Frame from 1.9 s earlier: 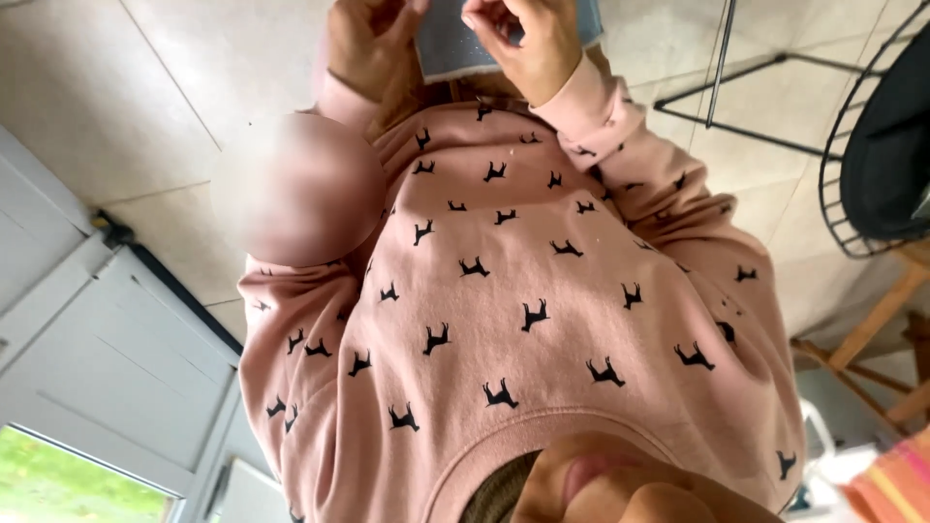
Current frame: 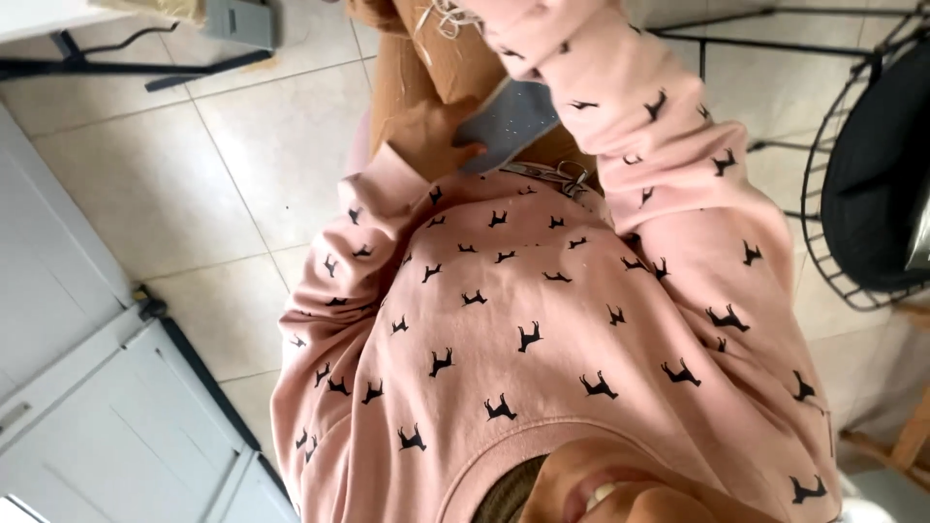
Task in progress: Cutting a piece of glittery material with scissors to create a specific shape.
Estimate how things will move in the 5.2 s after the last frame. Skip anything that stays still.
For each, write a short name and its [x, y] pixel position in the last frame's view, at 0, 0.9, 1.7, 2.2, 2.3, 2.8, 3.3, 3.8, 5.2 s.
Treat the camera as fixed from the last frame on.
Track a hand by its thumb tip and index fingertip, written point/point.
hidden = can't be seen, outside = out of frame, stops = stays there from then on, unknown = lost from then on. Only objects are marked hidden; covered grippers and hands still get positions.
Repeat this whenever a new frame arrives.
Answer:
blue glittery fabric piece: [509, 121] [511, 77] [459, 48] [406, 41] [420, 39] [413, 60] [409, 74] [411, 71] [430, 80]
metal scissors with ribbon on handle: [549, 176] [549, 176] [524, 169] [592, 159] [593, 147] [541, 156] [545, 165] [548, 166] [552, 170]
left hand: [475, 148]/[481, 107] [476, 30]/outside [452, 30]/outside [456, 59]/outside [462, 56]/outside [460, 54]/[418, 18] [458, 76]/[413, 35] [462, 86]/[426, 52] [487, 114]/[452, 89]
right hand: [511, 50]/[518, 40] [506, 103]/[517, 85] [564, 190]/[547, 162] [568, 193]/[581, 167] [555, 189]/[559, 153] [500, 210]/[515, 156] [499, 206]/[519, 173] [503, 202]/[531, 180] [502, 208]/[535, 181]

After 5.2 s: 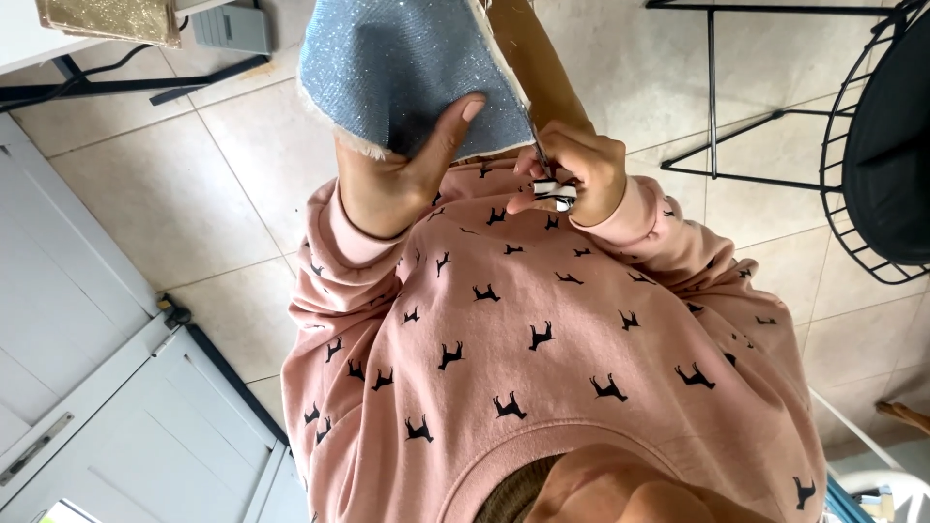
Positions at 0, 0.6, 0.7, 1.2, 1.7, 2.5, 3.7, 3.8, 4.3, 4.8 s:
blue glittery fabric piece: [414, 73] [428, 81] [425, 80] [434, 79] [443, 80] [465, 91] [469, 102] [472, 106] [463, 85] [469, 86]
left hand: [474, 106]/[437, 81] [488, 120]/[459, 98] [488, 117]/[459, 97] [496, 124]/[467, 110] [502, 132]/[460, 82] [516, 151]/[483, 95] [482, 128]/[459, 116] [484, 126]/[468, 121] [489, 127]/[476, 97] [500, 125]/[483, 89]
right hand: [494, 203]/[527, 174] [495, 210]/[535, 171] [493, 202]/[537, 174] [496, 213]/[544, 172] [496, 211]/[533, 164] [499, 214]/[534, 165] [509, 218]/[548, 188] [508, 227]/[549, 193] [502, 216]/[550, 182] [502, 205]/[542, 176]

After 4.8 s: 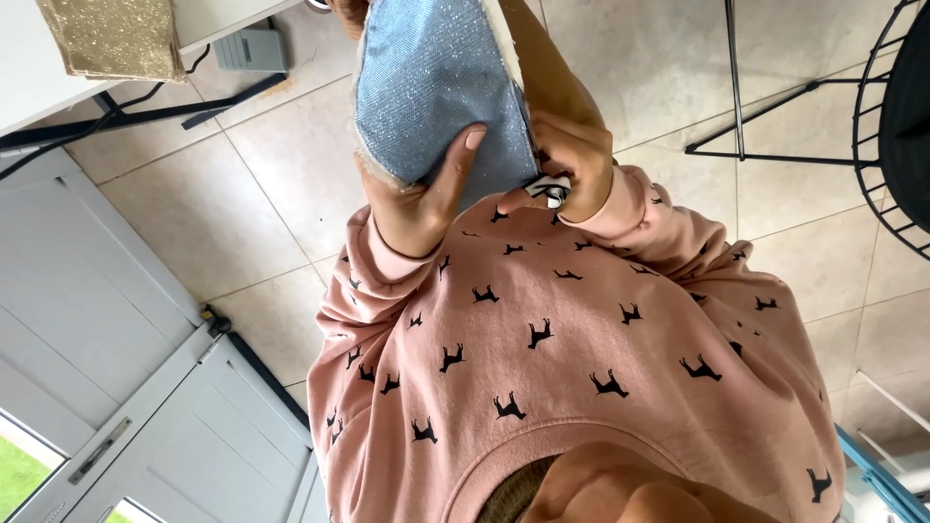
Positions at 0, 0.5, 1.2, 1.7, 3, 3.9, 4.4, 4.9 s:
blue glittery fabric piece: [443, 96] [453, 97] [467, 91] [473, 94] [446, 85] [469, 109] [461, 122] [471, 159]
metal scissors with ribbon on handle: [539, 160] [543, 153] [549, 146] [551, 142] [545, 142] [551, 136] [530, 119] [560, 105]
left hand: [479, 130]/[456, 98] [484, 140]/[458, 106] [495, 138]/[471, 100] [505, 153]/[482, 129] [487, 129]/[461, 121] [507, 145]/[460, 115] [491, 159]/[462, 111] [477, 197]/[467, 189]
right hand: [494, 207]/[534, 175] [492, 199]/[525, 163] [498, 196]/[532, 163] [493, 189]/[520, 142] [492, 195]/[528, 154] [500, 188]/[530, 146] [496, 179]/[517, 141] [538, 120]/[519, 113]

